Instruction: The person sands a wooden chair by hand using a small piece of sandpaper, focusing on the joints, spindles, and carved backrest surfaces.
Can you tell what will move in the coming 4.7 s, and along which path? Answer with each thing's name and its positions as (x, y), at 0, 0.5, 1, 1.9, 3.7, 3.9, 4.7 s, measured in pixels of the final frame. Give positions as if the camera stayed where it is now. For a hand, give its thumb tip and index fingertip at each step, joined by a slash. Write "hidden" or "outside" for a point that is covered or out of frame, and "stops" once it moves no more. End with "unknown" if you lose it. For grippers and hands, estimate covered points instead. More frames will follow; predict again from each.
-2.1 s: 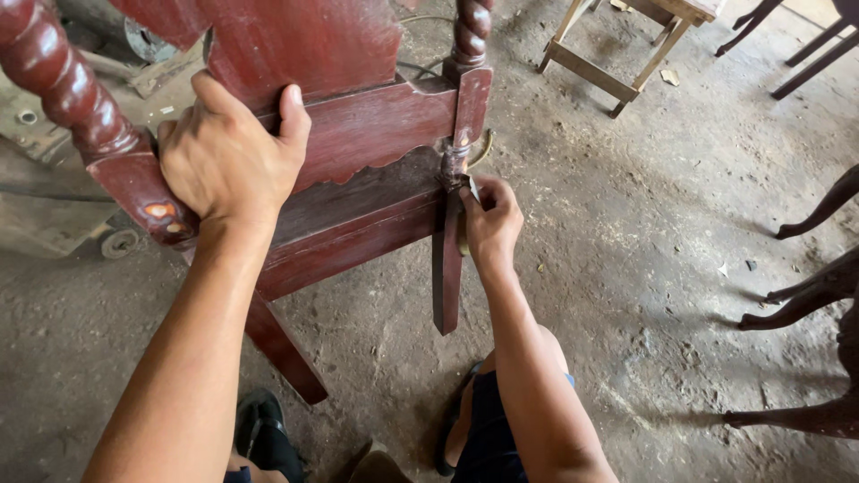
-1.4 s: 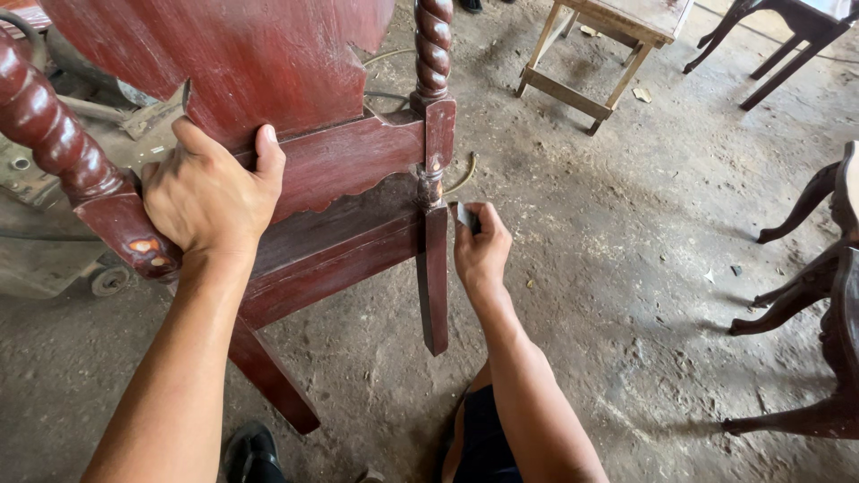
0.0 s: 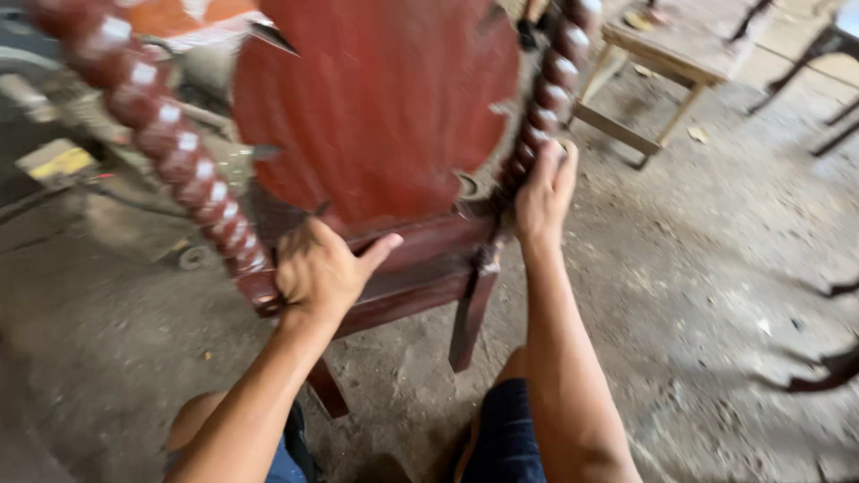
carved red-brown wooden chair: (383, 241) (385, 250) (452, 293) stops
dark gray sandpaper piece: hidden hidden (374, 449) (586, 367) hidden hidden hidden
tan sandpaper piece: (639, 20) hidden hidden hidden (666, 119) (738, 135) (733, 338)
left hand: (392, 238)/(323, 235) (364, 266)/(288, 228) outside/(362, 449) (557, 397)/(553, 377) (664, 136)/(657, 127) (706, 144)/(703, 143) (770, 350)/(751, 341)
right hand: (555, 144)/(543, 145) (518, 239)/(534, 236) (381, 475)/(363, 416) (600, 350)/(599, 356) unknown

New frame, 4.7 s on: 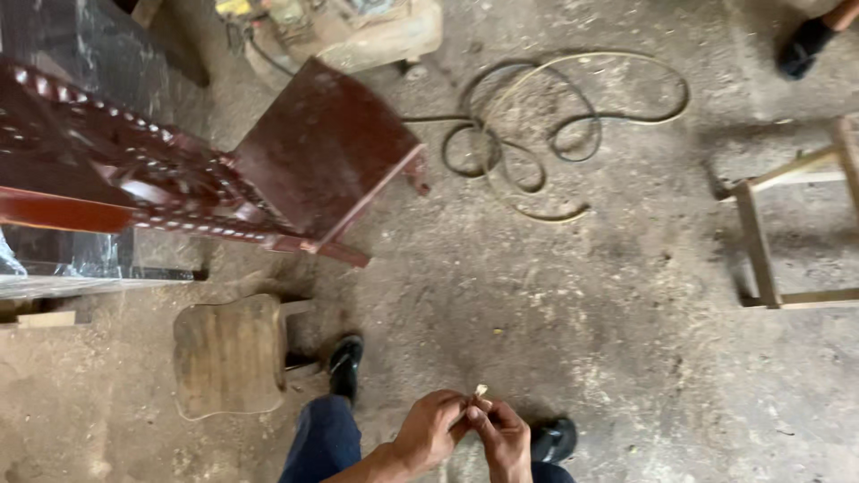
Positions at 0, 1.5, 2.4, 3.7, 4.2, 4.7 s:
carved red-brown wooden chair: (262, 188) (262, 188) (262, 188) (214, 151) (194, 165) (259, 119)
tan sandpaper piece: (481, 397) hidden hidden hidden hidden (373, 242)
low wooden stool: (231, 357) (173, 404) outside hidden hidden hidden
left hand: (475, 427)/(474, 410) (154, 412)/(151, 420) outside (153, 96)/(91, 67) (95, 111)/(5, 65) (181, 64)/(113, 40)
right hand: (473, 409)/(473, 400) (249, 360)/(253, 377) outside (289, 151)/(288, 140) (299, 158)/(290, 144) (367, 239)/(377, 239)

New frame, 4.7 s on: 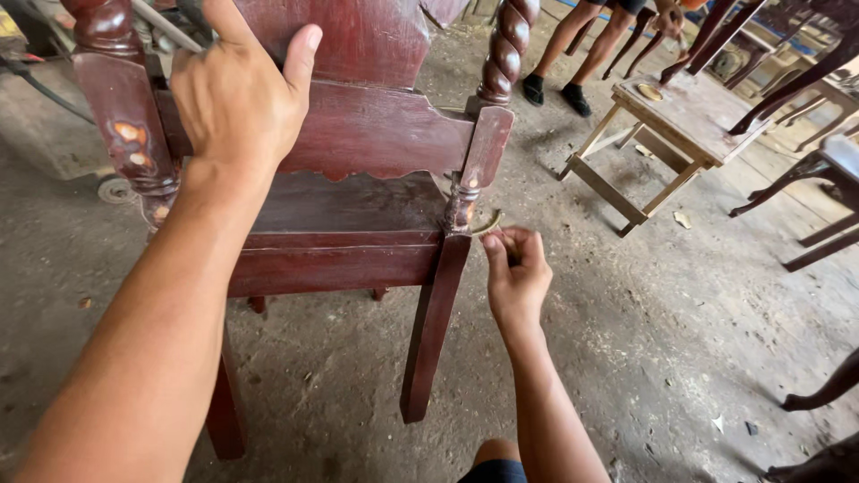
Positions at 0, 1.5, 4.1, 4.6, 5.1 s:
carved red-brown wooden chair: (329, 141) (340, 133) (339, 142) (341, 139) (351, 146)
tan sandpaper piece: (497, 237) (459, 232) (451, 210) (457, 219) (447, 211)
left hand: (310, 36)/(215, 6) (309, 51)/(270, 55) (305, 43)/(276, 54) (307, 37)/(260, 52) (311, 47)/(258, 59)
right hand: (491, 236)/(497, 234) (458, 233)/(460, 227) (462, 207)/(448, 181) (459, 220)/(452, 201) (457, 207)/(457, 190)

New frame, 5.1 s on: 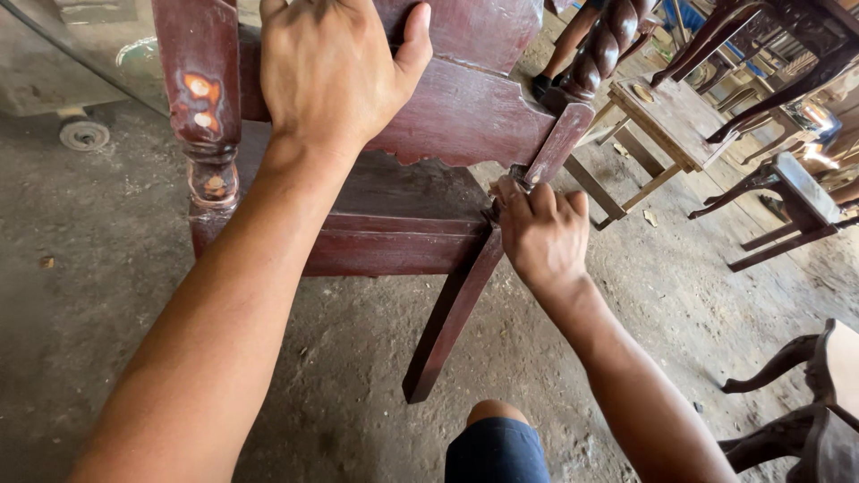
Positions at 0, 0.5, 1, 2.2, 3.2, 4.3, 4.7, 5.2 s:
left hand: (407, 13)/(341, 17) (410, 14)/(343, 7) (407, 14)/(338, 4) (413, 20)/outside (411, 18)/(342, 28) (409, 18)/(332, 5) (401, 11)/outside (401, 11)/outside

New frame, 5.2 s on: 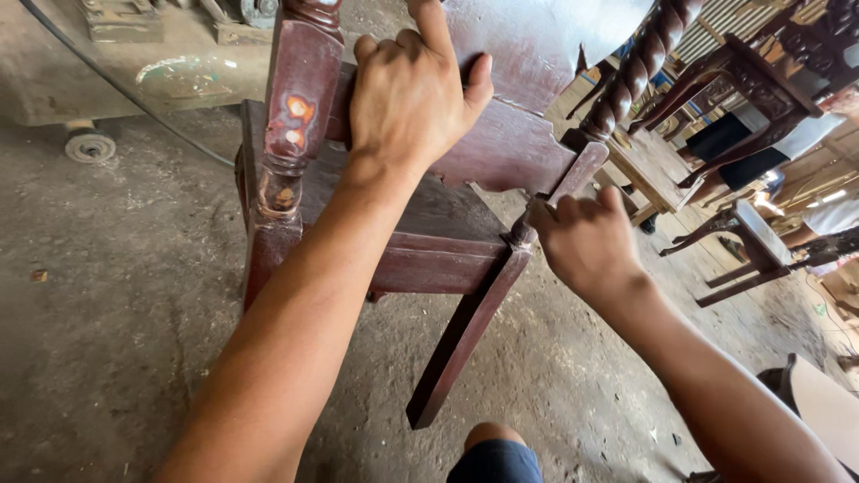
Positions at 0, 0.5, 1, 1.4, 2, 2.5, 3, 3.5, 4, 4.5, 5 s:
carved red-brown wooden chair: (456, 150) (458, 150) (456, 148) (455, 146) (446, 150) (447, 148) (447, 145) (446, 145) (449, 125) (447, 109) (440, 109)
tan sandpaper piece: hidden hidden hidden hidden hidden hidden hidden hidden (530, 228) (540, 246) (556, 247)
left hand: (482, 52)/outside (483, 52)/outside (476, 51)/outside (477, 50)/outside (470, 50)/outside (471, 53)/outside (466, 52)/outside (468, 51)/outside (459, 35)/outside (450, 25)/outside (435, 39)/outside
right hand: (554, 227)/(534, 201) (538, 218)/(527, 198) (534, 226)/(534, 192) (530, 220)/(530, 190) (543, 224)/(539, 214) (530, 220)/(525, 194) (519, 242)/(522, 221) (523, 225)/(526, 203) (540, 241)/(543, 225) (543, 255)/(558, 233) (551, 259)/(553, 243)

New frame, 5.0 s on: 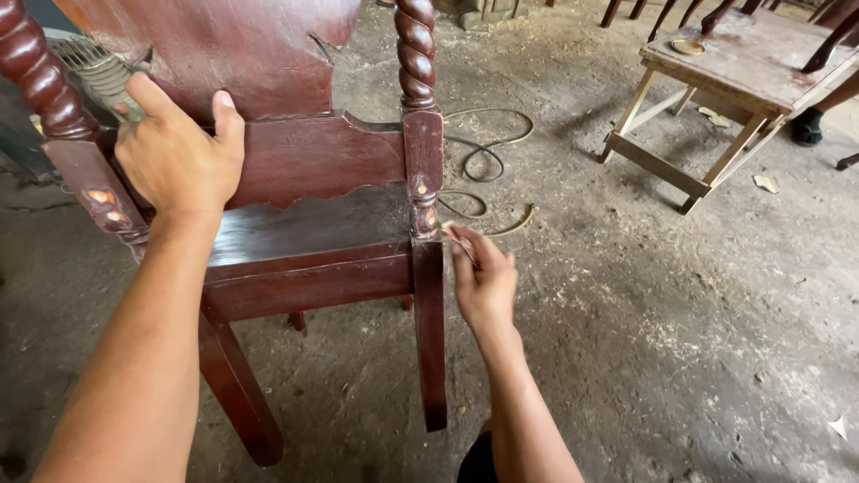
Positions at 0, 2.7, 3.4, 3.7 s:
carved red-brown wooden chair: (262, 164) hidden (243, 194) (247, 197)
tan sandpaper piece: (454, 236) (380, 278) (385, 249) (383, 250)
right hand: (452, 250)/(451, 233) (385, 279)/(375, 263) (390, 253)/(386, 237) (390, 246)/(385, 232)

